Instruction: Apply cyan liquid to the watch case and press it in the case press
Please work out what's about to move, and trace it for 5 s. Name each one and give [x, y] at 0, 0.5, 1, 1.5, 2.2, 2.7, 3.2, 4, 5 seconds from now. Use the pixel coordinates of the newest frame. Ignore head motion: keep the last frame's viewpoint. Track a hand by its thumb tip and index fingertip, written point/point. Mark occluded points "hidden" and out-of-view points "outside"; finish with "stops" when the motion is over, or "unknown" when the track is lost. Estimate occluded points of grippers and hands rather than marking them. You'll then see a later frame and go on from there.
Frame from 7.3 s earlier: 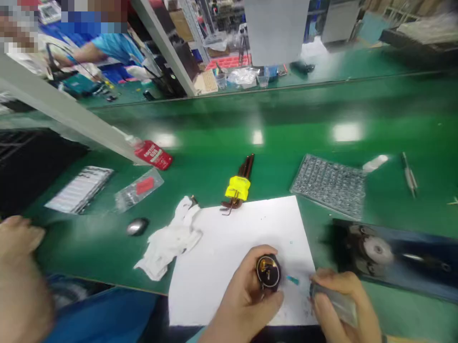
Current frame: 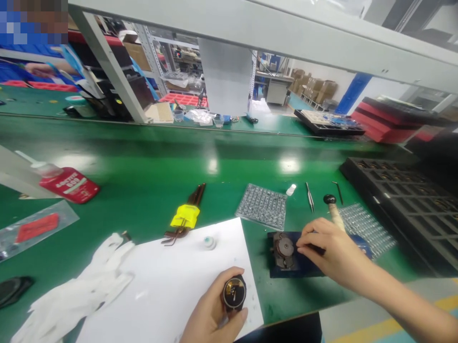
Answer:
round black watch case: hidden hidden [233, 293] [238, 282] [276, 329] [286, 248] [276, 244] [289, 243] [287, 243]
tape-wrapped press lever with black knob: [335, 213] [335, 213] [335, 213] [335, 213] [335, 213] [335, 213] [335, 213] [335, 213] [327, 219]
right hand: [302, 244]/[298, 251] [304, 246]/[305, 254] [301, 244]/[301, 252] [263, 296]/[258, 277] [283, 306]/[270, 308] unknown

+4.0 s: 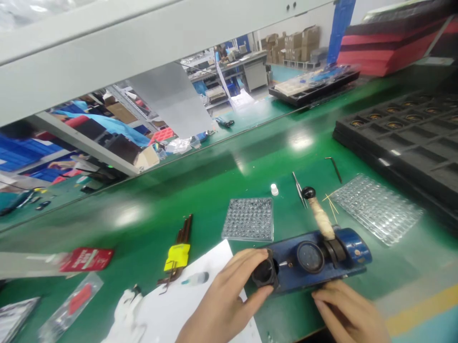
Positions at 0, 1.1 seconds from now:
right hand: [320, 302]/[312, 302] [303, 194]/[303, 181]

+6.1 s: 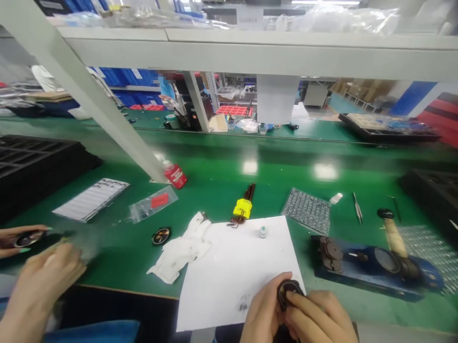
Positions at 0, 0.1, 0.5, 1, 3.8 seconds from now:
round black watch case: [290, 294] [287, 294] [281, 293] [252, 294] [265, 290]
small squeeze bottle with cyan needle tip: [263, 232] [263, 232] [263, 232] [265, 233] [307, 282]
left hand: [271, 285]/[285, 279] [269, 284]/[284, 279] [265, 280]/[280, 276] [259, 298]/[258, 282] [263, 305]/[273, 275]

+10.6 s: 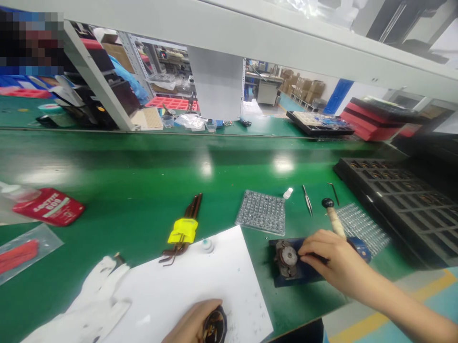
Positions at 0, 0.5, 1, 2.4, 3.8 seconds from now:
round black watch case: hidden hidden [214, 327] [276, 270] [290, 253]
right hand: [305, 253]/[298, 258] [306, 252]/[302, 260] [311, 309]/[303, 303] unknown

